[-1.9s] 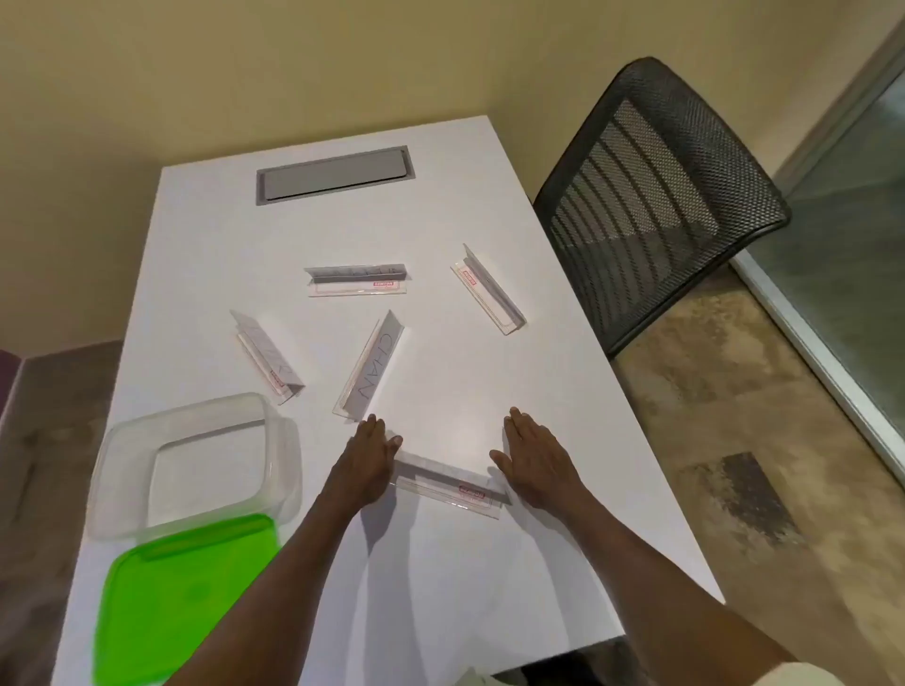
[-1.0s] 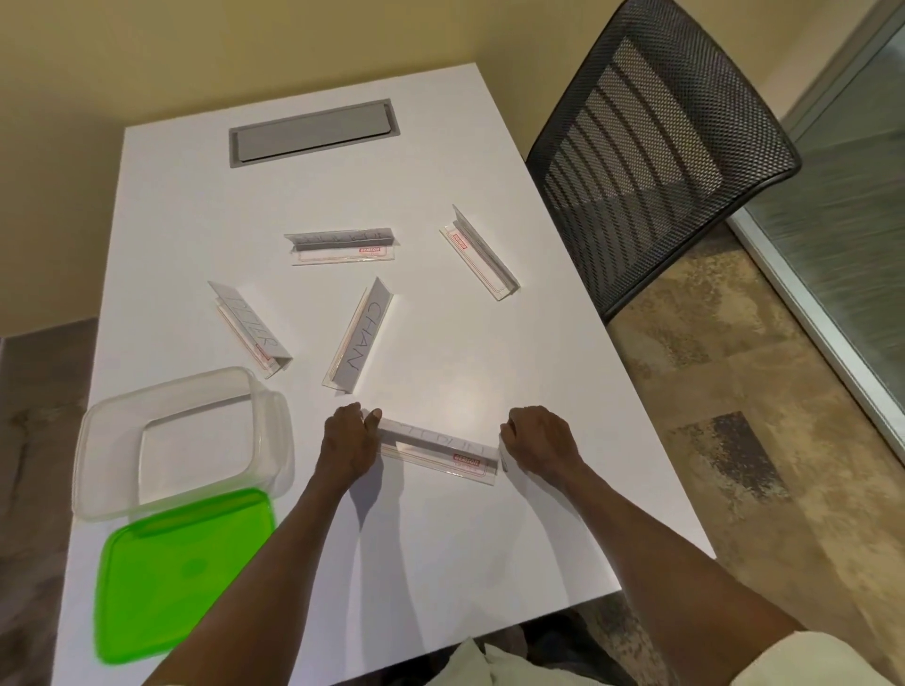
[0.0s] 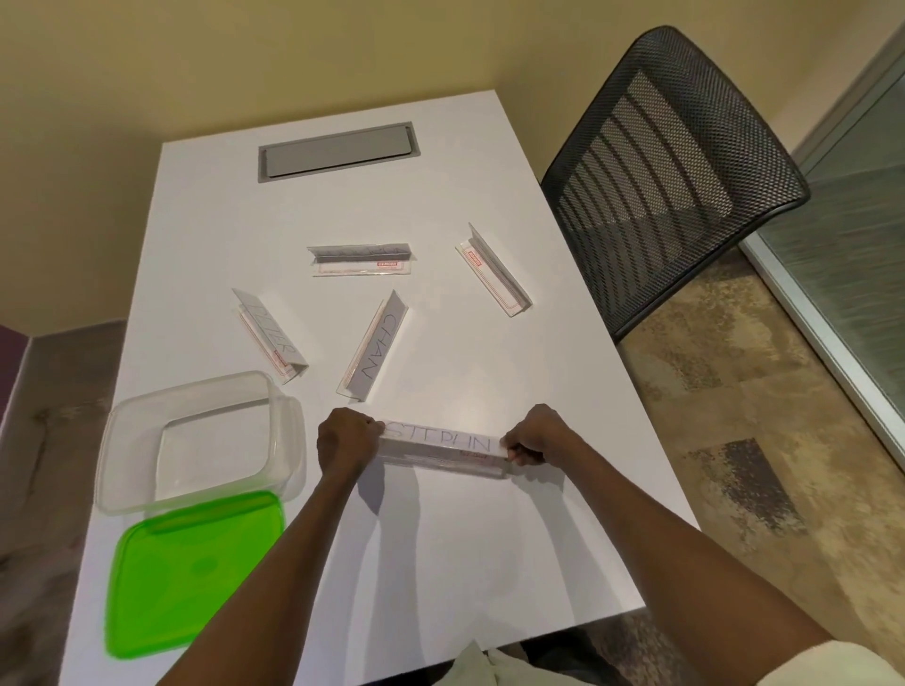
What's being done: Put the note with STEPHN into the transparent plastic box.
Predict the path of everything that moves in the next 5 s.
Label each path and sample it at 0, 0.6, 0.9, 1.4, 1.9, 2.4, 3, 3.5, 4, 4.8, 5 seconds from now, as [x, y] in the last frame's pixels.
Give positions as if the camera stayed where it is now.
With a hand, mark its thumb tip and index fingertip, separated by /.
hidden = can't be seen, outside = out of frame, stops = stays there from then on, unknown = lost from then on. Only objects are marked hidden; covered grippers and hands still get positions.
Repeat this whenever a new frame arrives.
STEPHN name card: [444, 446] [430, 413] [437, 420] [440, 421] [440, 419] [438, 420] [437, 421] [430, 415] [376, 411] [205, 426] [184, 441]
left hand: [380, 421]/[374, 433] [374, 428]/[366, 423] [383, 437]/[378, 436] [380, 442]/[381, 440] [376, 455]/[376, 417] [387, 452]/[382, 413] [382, 434]/[382, 429] [373, 426]/[374, 418] [294, 435]/[300, 413] [117, 454]/[128, 430] [103, 460]/[110, 437]
right hand: [506, 449]/[513, 452] [502, 416]/[503, 411] [512, 418]/[502, 416] [515, 423]/[506, 420] [507, 402]/[500, 382] [500, 414]/[486, 391] [514, 421]/[502, 410] [502, 411]/[491, 392] [448, 395]/[437, 375] [272, 407]/[266, 384] [248, 424]/[243, 396]

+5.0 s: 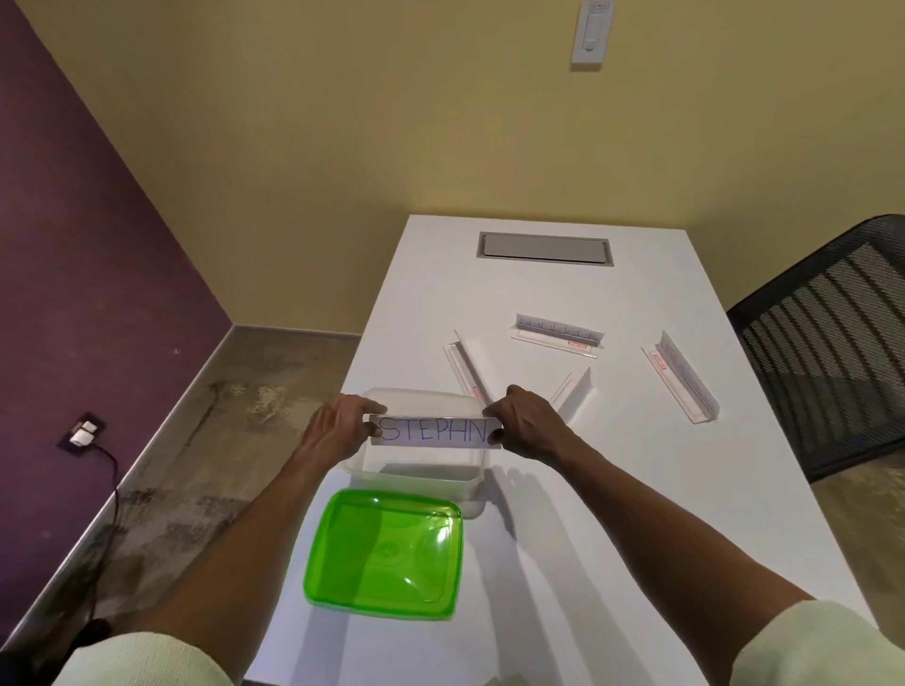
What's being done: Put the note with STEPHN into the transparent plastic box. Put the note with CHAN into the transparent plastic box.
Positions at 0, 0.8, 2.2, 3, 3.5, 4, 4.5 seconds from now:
STEPHN name card: [434, 431] [417, 455] [416, 471] stops
left hand: [376, 425]/[383, 409] [368, 445]/[376, 434] [354, 452]/[367, 452] [480, 411]/[478, 420] [539, 424]/[531, 422] [547, 436]/[536, 435] [551, 447]/[545, 444]
right hand: [490, 434]/[487, 411] [478, 448]/[478, 446] [463, 460]/[463, 462] [576, 444]/[582, 454] [655, 456]/[666, 458] [648, 421]/[649, 427] [622, 393]/[611, 379]

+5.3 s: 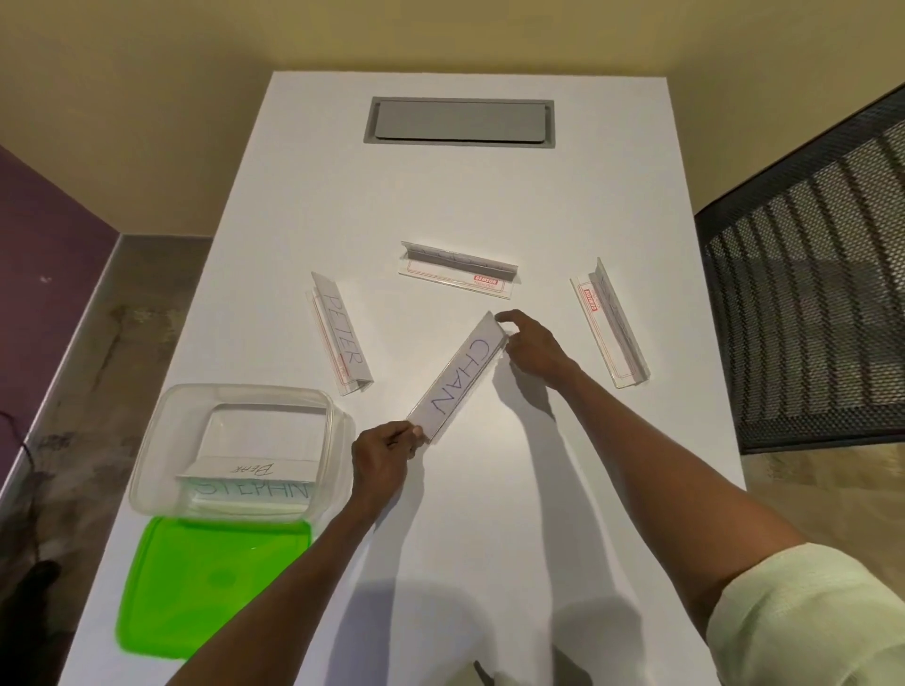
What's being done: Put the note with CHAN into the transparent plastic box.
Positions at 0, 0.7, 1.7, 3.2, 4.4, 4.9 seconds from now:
CHAN name card: [458, 378] [478, 390] [481, 385] [478, 374] [477, 385] [484, 385]
left hand: [415, 432]/[425, 441] [456, 457]/[461, 454] [436, 349]/[443, 352] [480, 322]/[475, 313] [432, 359]/[420, 385] [439, 384]/[428, 358]
right hand: [518, 346]/[498, 323] [503, 325]/[499, 320] [462, 407]/[495, 400] [499, 412]/[496, 421] [536, 382]/[533, 396] [547, 407]/[543, 368]

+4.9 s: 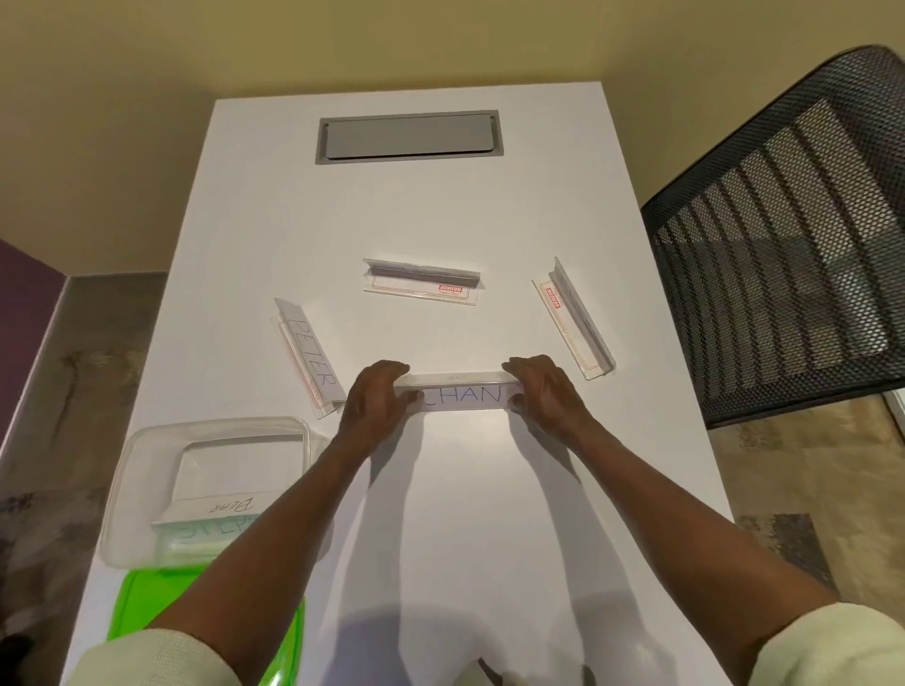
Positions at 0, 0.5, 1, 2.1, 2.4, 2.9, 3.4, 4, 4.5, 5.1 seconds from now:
CHAN name card: [460, 392] [456, 393] [458, 394] [374, 437] [317, 448] [232, 459] [213, 467] [227, 467] [227, 474] [226, 475]
left hand: [414, 396]/[401, 371] [390, 409]/[397, 384] [391, 399]/[395, 393] [276, 443]/[284, 418] [220, 467]/[222, 438] [140, 482]/[138, 448] [126, 483]/[127, 453] [135, 464]/[145, 469] [111, 484]/[125, 492] [119, 499]/[131, 493]
right hand: [523, 406]/[514, 369] [521, 405]/[516, 375] [530, 402]/[518, 378] [466, 458]/[455, 429] [399, 448]/[393, 420] [299, 468]/[303, 442] [273, 461]/[274, 453] [288, 467]/[276, 482] [291, 483]/[275, 489] [284, 465]/[278, 475]

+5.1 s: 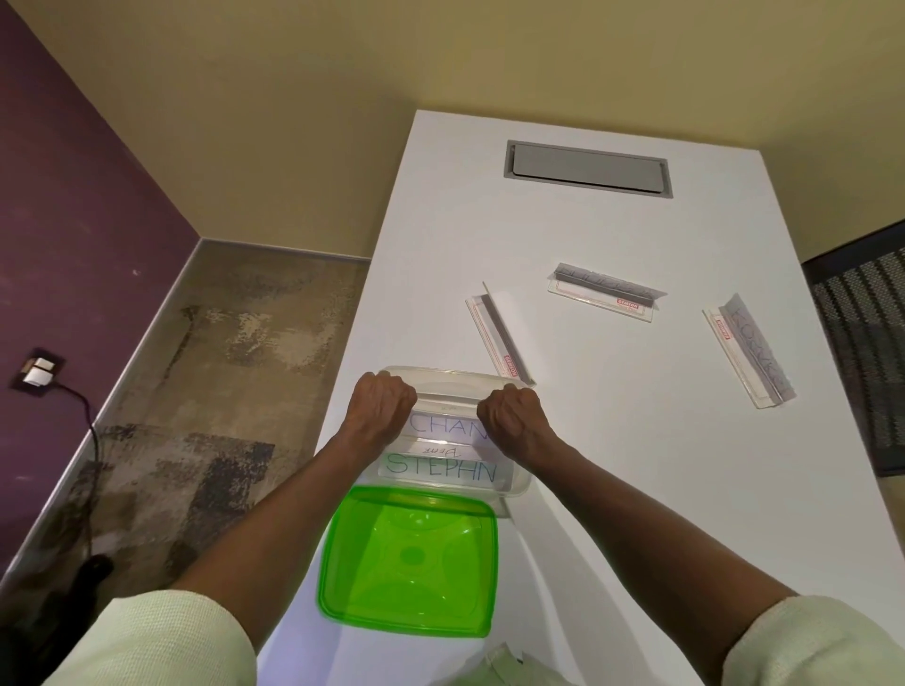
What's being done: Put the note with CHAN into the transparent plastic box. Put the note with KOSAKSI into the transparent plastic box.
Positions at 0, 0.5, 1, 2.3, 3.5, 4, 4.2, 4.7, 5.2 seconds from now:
left hand: [367, 422]/[393, 417] [435, 398]/[427, 398] [488, 394]/[482, 402] [734, 363]/[725, 346] [758, 293]/[748, 284] [760, 293]/[745, 304] [755, 294]/[744, 308] [722, 301]/[717, 302] [697, 334]/[683, 325]
right hand: [512, 423]/[506, 430] [511, 400]/[527, 406] [602, 423]/[625, 440] [839, 427]/[855, 448] [800, 408]/[796, 406] [790, 397]/[792, 404] [793, 398]/[792, 402] [783, 393]/[781, 402] [792, 387]/[794, 390]

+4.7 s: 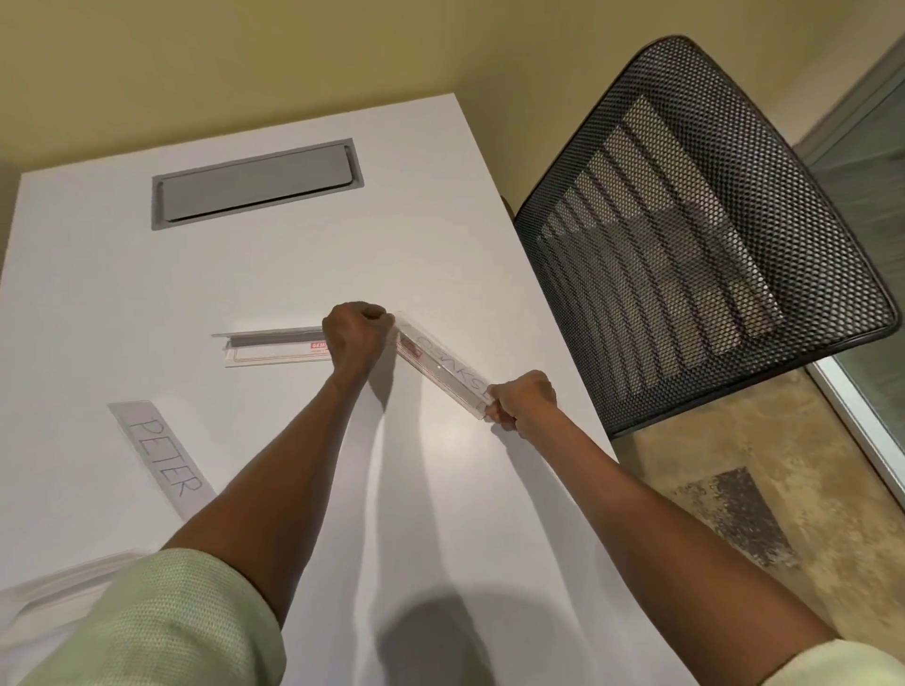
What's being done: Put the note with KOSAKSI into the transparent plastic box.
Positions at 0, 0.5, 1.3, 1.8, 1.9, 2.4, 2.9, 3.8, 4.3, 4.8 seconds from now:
KOSAKSI name card: [443, 366] [434, 372] [426, 394] [426, 397] [426, 397] [427, 396] [428, 397] [410, 413] [333, 475] [176, 573]
left hand: [390, 320]/[390, 321] [371, 374]/[358, 365] [364, 421]/[368, 416] [346, 407]/[336, 396] [347, 417]/[336, 387] [363, 417]/[360, 379] [366, 403]/[366, 379] [328, 408]/[339, 395] [231, 491]/[235, 470] [49, 593]/[64, 545]
right hand: [493, 395]/[492, 406] [500, 384]/[503, 386] [500, 396]/[509, 408] [522, 391]/[503, 387] [512, 393]/[508, 370] [500, 391]/[487, 371] [493, 385]/[496, 388] [490, 395]/[482, 387] [430, 453]/[426, 439] [297, 533]/[286, 523]

